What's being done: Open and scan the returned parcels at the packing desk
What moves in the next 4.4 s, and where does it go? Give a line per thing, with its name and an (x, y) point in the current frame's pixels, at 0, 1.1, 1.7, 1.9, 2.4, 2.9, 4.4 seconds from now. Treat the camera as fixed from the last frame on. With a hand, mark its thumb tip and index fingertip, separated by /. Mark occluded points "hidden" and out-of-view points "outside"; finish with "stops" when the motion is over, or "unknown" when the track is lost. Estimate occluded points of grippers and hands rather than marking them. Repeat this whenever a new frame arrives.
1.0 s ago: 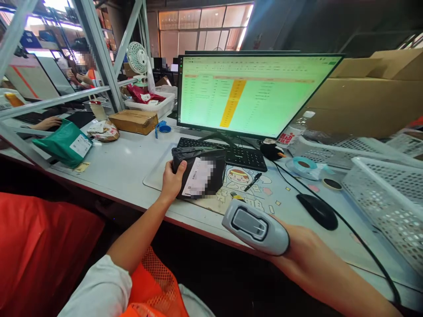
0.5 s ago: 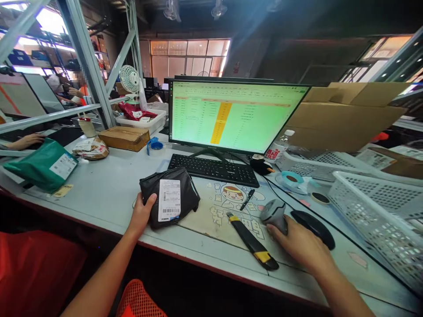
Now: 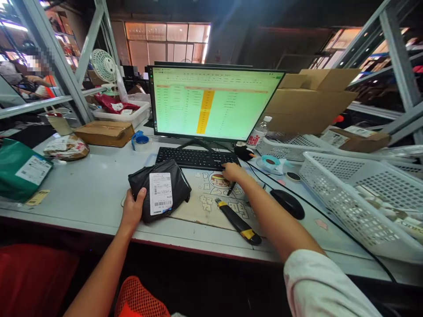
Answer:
black plastic mailer parcel: (159, 189) (165, 209) (167, 207) (168, 204) (167, 208) (169, 206) (170, 235)
black and yellow utility knife: (238, 222) (238, 222) (238, 222) (224, 226) (143, 232) (229, 205) (234, 220)
left hand: (143, 188)/(141, 187) (154, 222)/(146, 197) (155, 225)/(147, 196) (158, 224)/(150, 199) (152, 220)/(154, 209) (151, 200)/(149, 193) unknown
right hand: (224, 170)/(222, 165) (227, 196)/(226, 185) (218, 182)/(218, 179) (235, 223)/(234, 210) (166, 194)/(167, 196) (233, 197)/(231, 192) (190, 227)/(206, 199)

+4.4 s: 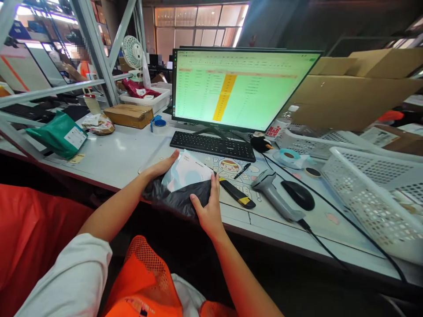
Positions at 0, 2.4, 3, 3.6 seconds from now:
grey barcode scanner: (274, 194) hidden (265, 171) (270, 177)
pale blue wrapped box with orange sticker: (187, 172) (205, 197) stops

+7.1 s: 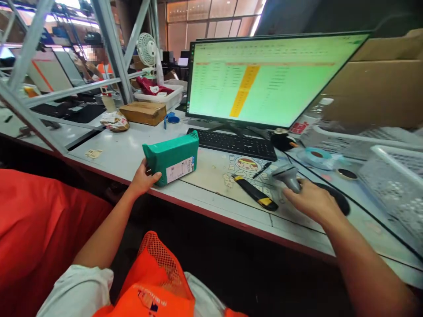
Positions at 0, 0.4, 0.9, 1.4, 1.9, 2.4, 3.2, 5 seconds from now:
grey barcode scanner: (290, 179) (255, 200) (293, 177) (290, 184) (286, 193) stops
black and yellow utility knife: (255, 192) (255, 192) (255, 192) (255, 192) (255, 192) (265, 174) (276, 181) (269, 200)
green plastic mailer parcel: (172, 158) (194, 151) (192, 154) (194, 155) (191, 154) (203, 167) (206, 167) (173, 210)
left hand: (161, 173)/(155, 159) (185, 168)/(171, 150) (183, 168)/(173, 155) (183, 167)/(174, 157) (181, 167)/(173, 156) (184, 171)/(185, 162) (201, 183)/(199, 173) (172, 228)/(180, 215)
right hand: (286, 187)/(293, 189) (268, 218)/(256, 203) (288, 189)/(297, 184) (258, 153)/(259, 145) (245, 153)/(247, 147) (264, 175)/(256, 165) (271, 179)/(260, 176) (180, 211)/(185, 213)

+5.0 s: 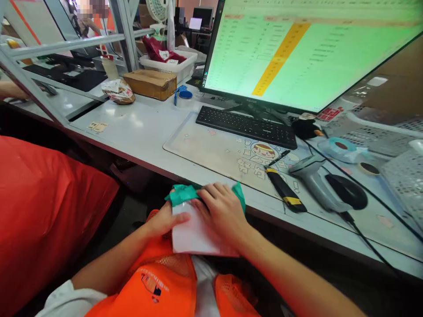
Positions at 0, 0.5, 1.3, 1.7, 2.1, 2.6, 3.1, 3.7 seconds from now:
grey barcode scanner: (317, 183) (317, 183) (317, 172) (398, 170) (326, 161) (321, 171) (318, 177) (318, 177)
white plastic-wrapped box: (202, 231) (216, 189) (213, 138) (229, 143) (214, 153) (204, 147) (204, 148) hidden
left hand: (186, 209)/(191, 197) (191, 206)/(184, 172) (200, 148)/(185, 143) (215, 147)/(201, 125) (199, 139)/(191, 132) (183, 137)/(183, 139) (182, 137)/(182, 138) (240, 200)/(255, 199)

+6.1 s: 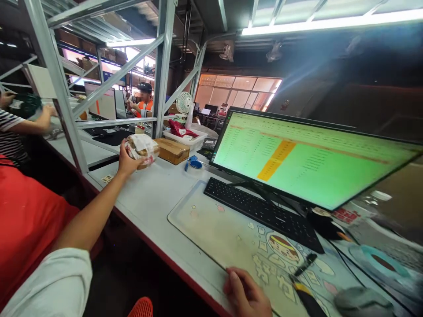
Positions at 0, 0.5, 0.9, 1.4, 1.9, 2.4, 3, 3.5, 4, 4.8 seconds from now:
grey barcode scanner: (360, 302) (360, 302) (350, 303) (358, 311) outside outside outside stops
black and yellow utility knife: (308, 299) (308, 299) (308, 299) (308, 299) (308, 299) (308, 299) (308, 299) (328, 310) (298, 297) outside
brown parcel with red and white tape: (142, 150) (259, 251) (254, 256) (255, 260) (248, 252) (245, 248) (241, 244) (246, 254) (242, 276) (254, 268)
left hand: (145, 161)/(127, 140) (232, 268)/(227, 210) (233, 271)/(220, 219) (231, 276)/(219, 224) (231, 272)/(217, 222) (229, 267)/(215, 219) (224, 257)/(218, 222) (219, 262)/(230, 245) (238, 263)/(230, 222) (239, 280)/(247, 258)

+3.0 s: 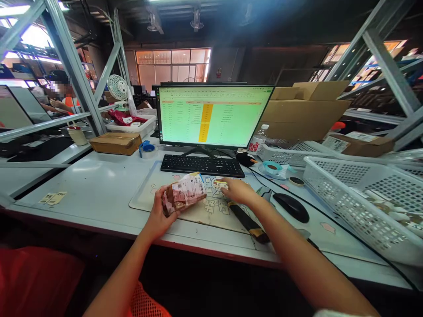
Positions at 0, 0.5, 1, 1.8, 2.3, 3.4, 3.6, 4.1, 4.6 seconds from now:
black and yellow utility knife: (249, 223) (244, 206) (225, 208) (238, 219) (206, 216) (235, 233) (231, 229) (226, 224) (235, 227)
brown parcel with red and white tape: (184, 194) (192, 199) (190, 214) (185, 204) (182, 212) (168, 214) (167, 211) (184, 219) (187, 214)
left hand: (178, 210)/(168, 187) (178, 215)/(182, 199) (187, 208)/(180, 183) (182, 218)/(183, 201) (185, 227)/(179, 209) (159, 220)/(147, 199) (160, 232)/(153, 189) (169, 238)/(165, 198) (178, 234)/(167, 198)
right hand: (223, 189)/(222, 181) (240, 207)/(234, 198) (219, 201)/(212, 188) (229, 213)/(219, 196) (206, 219)/(200, 198) (228, 224)/(227, 208) (226, 223)/(223, 206) (219, 219)/(210, 201) (225, 228)/(214, 208)

